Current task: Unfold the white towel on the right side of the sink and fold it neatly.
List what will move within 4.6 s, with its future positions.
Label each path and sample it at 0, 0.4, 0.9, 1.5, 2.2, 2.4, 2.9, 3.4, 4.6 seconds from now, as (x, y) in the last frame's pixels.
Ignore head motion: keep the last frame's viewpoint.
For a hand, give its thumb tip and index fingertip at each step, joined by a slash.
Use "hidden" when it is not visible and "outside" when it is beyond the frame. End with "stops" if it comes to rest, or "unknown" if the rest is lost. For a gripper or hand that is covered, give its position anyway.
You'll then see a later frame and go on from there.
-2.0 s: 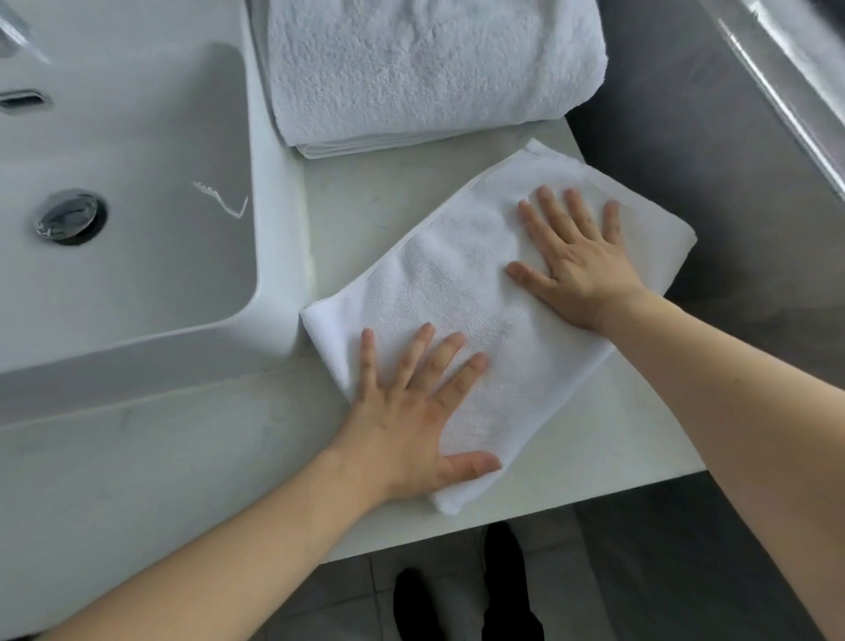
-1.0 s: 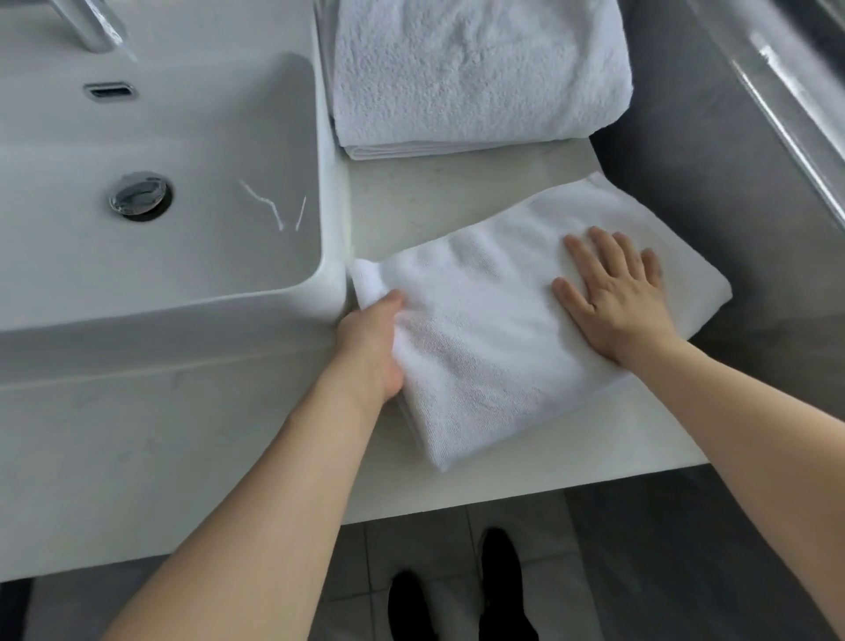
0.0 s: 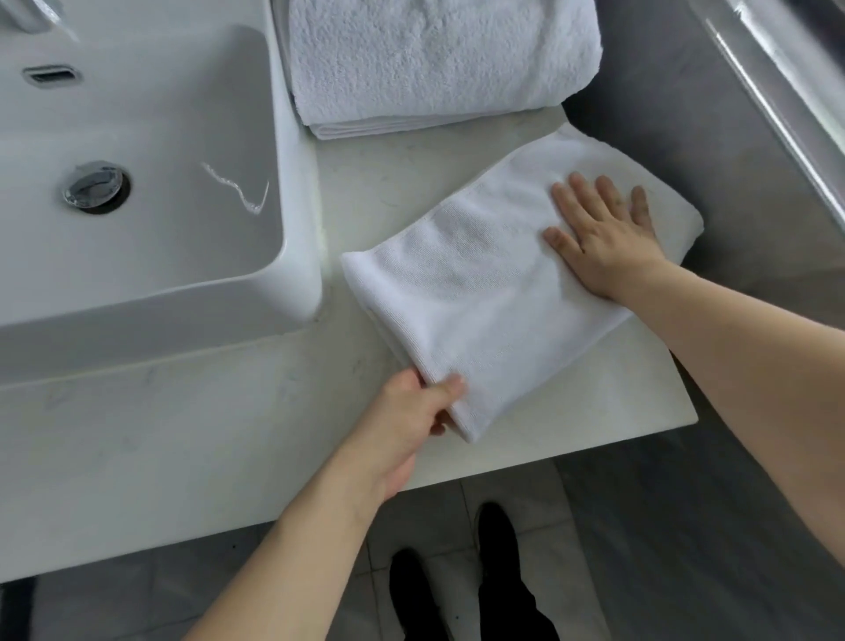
white hand towel: (518, 271) (516, 265) (512, 280) (510, 291) (515, 305) (510, 313) (500, 347) (494, 334) (521, 314)
left hand: (463, 381)/(467, 372) (468, 419)/(455, 393) (400, 378)/(403, 364) (371, 354)/(402, 324) (348, 410)/(389, 366) (365, 402)/(396, 374) (370, 371)/(350, 332) (358, 330)/(343, 332) (384, 284)/(364, 271)
right hand: (549, 227)/(559, 186) (511, 273)/(534, 227) (502, 278)/(521, 226) (501, 331)/(510, 298) (521, 460)/(508, 384) (533, 490)/(522, 402) (561, 298)/(562, 263) (546, 234)/(617, 210) (577, 252)/(635, 194)

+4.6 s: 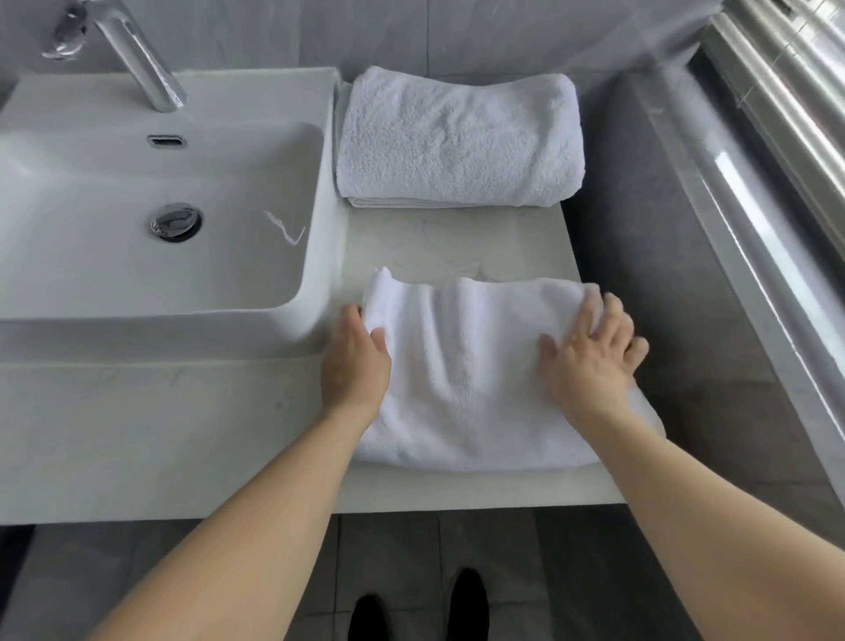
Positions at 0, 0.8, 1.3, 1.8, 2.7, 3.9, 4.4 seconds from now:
white hand towel: (488, 374) (487, 345) (487, 345) (484, 331) (485, 358) (482, 334) (477, 300)
left hand: (377, 330)/(364, 316) (408, 348)/(392, 308) (409, 346)/(390, 309) (380, 402)/(404, 367) (403, 321)/(400, 303) (424, 326)/(412, 287) (441, 306)/(426, 272)
right hand: (544, 329)/(598, 289) (476, 333)/(494, 292) (478, 359)/(484, 312) (596, 396)/(574, 373) (571, 331)/(558, 297) (523, 273)/(528, 283) (527, 299)/(549, 268)

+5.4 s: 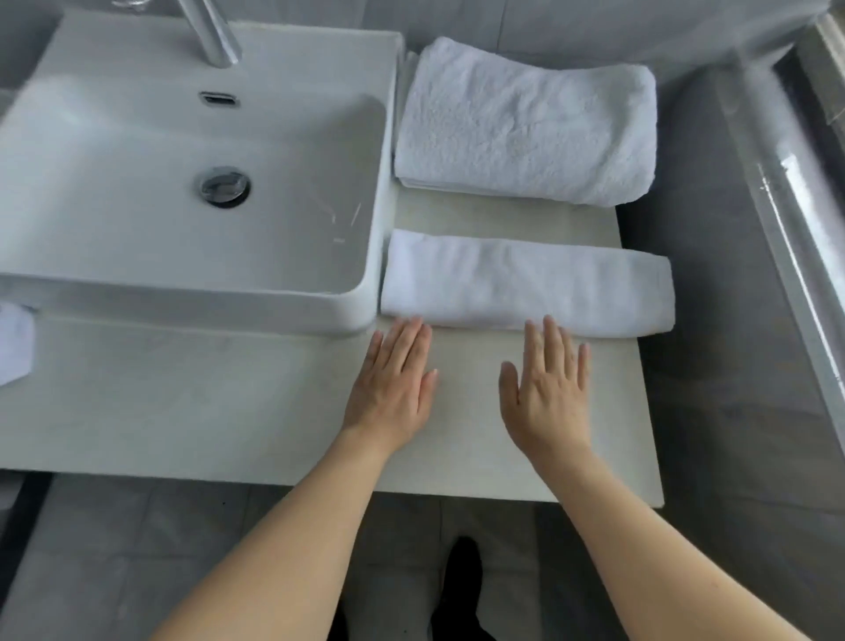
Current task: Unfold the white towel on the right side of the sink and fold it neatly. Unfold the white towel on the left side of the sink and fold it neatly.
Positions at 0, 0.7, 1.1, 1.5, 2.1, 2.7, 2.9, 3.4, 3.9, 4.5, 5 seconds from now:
white towel with gold lettering: (13, 341) (13, 341) outside (30, 310) (182, 372) (394, 425) (456, 421) (612, 307) (556, 329) (565, 334) (552, 325)
left hand: (430, 372)/(420, 336) (76, 402)/(75, 358) outside outside (87, 440)/(85, 413) (335, 430)/(338, 442) (387, 379)/(405, 380) (618, 208)/(615, 230) (583, 457)/(544, 392) (512, 372)/(508, 350) (543, 442)/(535, 427)
right hand: (510, 363)/(534, 323) (157, 414)/(187, 371) outside outside (232, 377)/(250, 381) (503, 473)/(482, 444) (594, 458)/(570, 426) (654, 369)/(616, 367) (677, 437)/(647, 420) (742, 412)/(749, 375) (775, 411)/(750, 415)

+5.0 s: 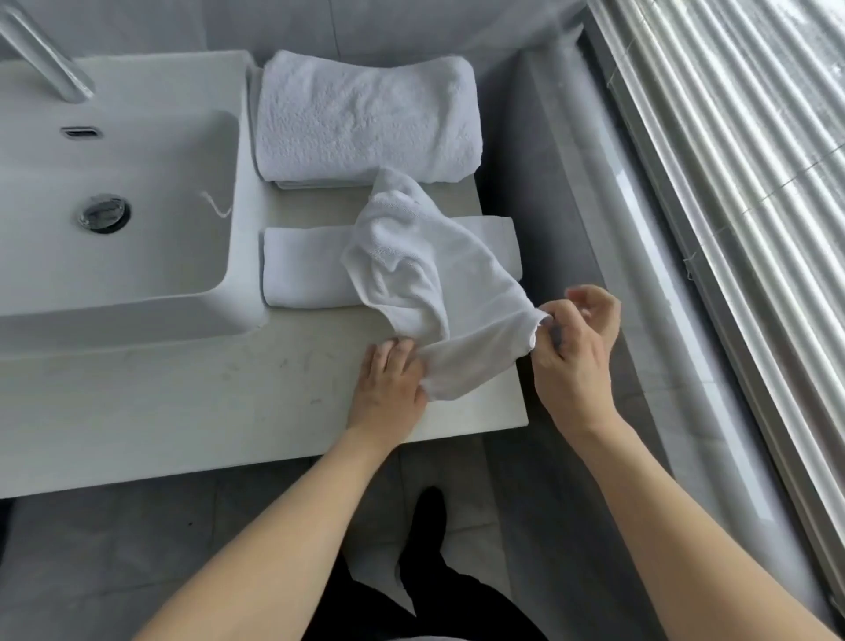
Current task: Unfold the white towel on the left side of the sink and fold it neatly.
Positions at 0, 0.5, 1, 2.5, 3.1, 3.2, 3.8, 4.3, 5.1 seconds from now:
white towel with gold lettering: (433, 291) (408, 346) (388, 313) (408, 407) (427, 384) (426, 388) (395, 191) (390, 297) (387, 299)
left hand: (417, 386)/(415, 377) (403, 496)/(375, 435) (348, 298)/(350, 295) (373, 343)/(387, 340) (371, 337)/(360, 330) (376, 343)/(367, 330) (315, 144)/(279, 156) (354, 380)/(331, 362) (302, 369)/(287, 361)
right hand: (542, 319)/(530, 326) (503, 350)/(505, 367) (434, 271)/(442, 287) (440, 357)/(442, 367) (512, 313)/(503, 318) (503, 322)/(494, 318) (555, 186)/(570, 157) (502, 347)/(497, 347) (490, 356)/(505, 324)

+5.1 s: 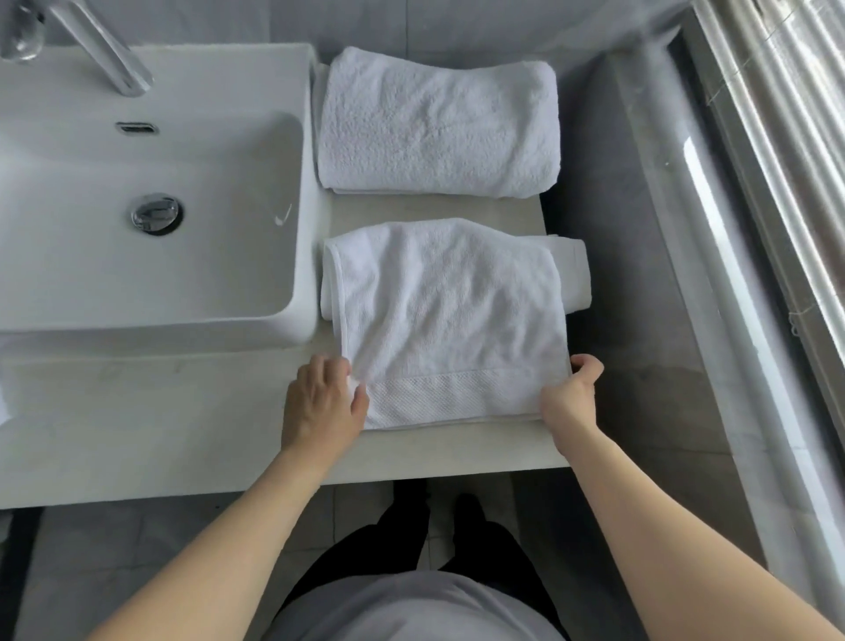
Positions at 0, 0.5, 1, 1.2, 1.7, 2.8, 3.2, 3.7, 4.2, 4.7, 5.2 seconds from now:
white towel with gold lettering: (449, 324) (445, 315) (468, 375) (489, 257) (461, 403) (470, 406) (466, 405) (467, 405) (464, 396) (452, 394) (456, 388)
left hand: (359, 392)/(343, 384) (387, 376)/(388, 373) (414, 376)/(393, 368) (398, 180)/(376, 193) (394, 493)/(391, 477) (376, 374)/(374, 361) (369, 375)/(364, 366) (377, 373)/(379, 362) (365, 347)/(361, 363) (352, 357)/(352, 358) (356, 353)/(352, 336)
right hand: (555, 392)/(572, 357) (548, 415)/(536, 349) (587, 349)/(593, 361) (667, 214)/(655, 217) (579, 444)/(578, 456) (558, 354)/(565, 371) (550, 351)/(552, 353) (567, 348)/(557, 351) (568, 337)/(558, 336) (543, 337)/(552, 342) (561, 337)/(566, 350)

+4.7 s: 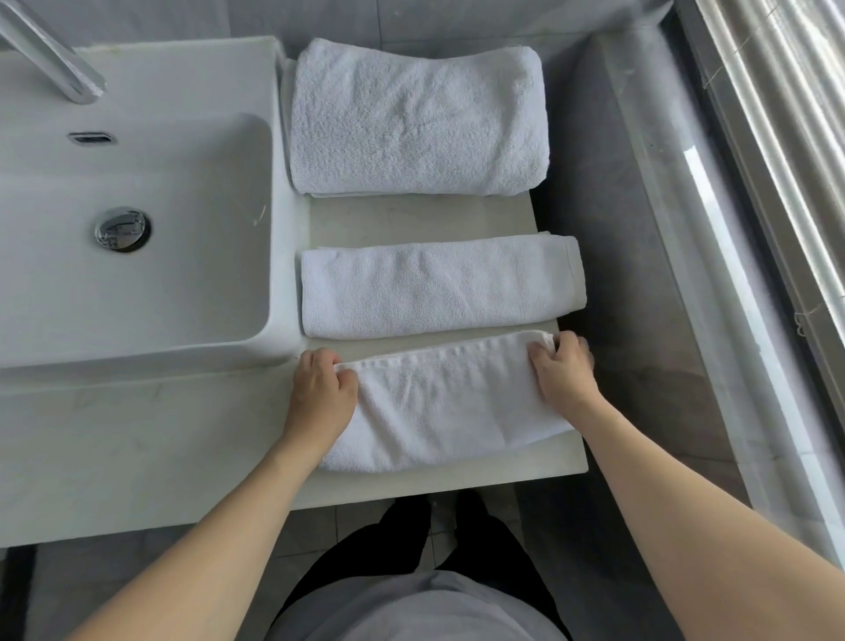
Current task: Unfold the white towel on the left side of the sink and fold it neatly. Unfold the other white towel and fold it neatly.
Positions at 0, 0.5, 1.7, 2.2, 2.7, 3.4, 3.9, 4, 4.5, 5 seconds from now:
white towel with gold lettering: (446, 402) (449, 396) (455, 378) stops
left hand: (339, 374)/(338, 374) (343, 369)/(337, 350) (393, 400)/(389, 351) (392, 402)/(388, 349) (156, 464)/(168, 418) outside outside outside outside outside
right hand: (537, 342)/(547, 347) (556, 342)/(562, 354) (502, 363)/(504, 324) (507, 367)/(517, 331) (273, 464)/(288, 415) outside outside outside outside outside

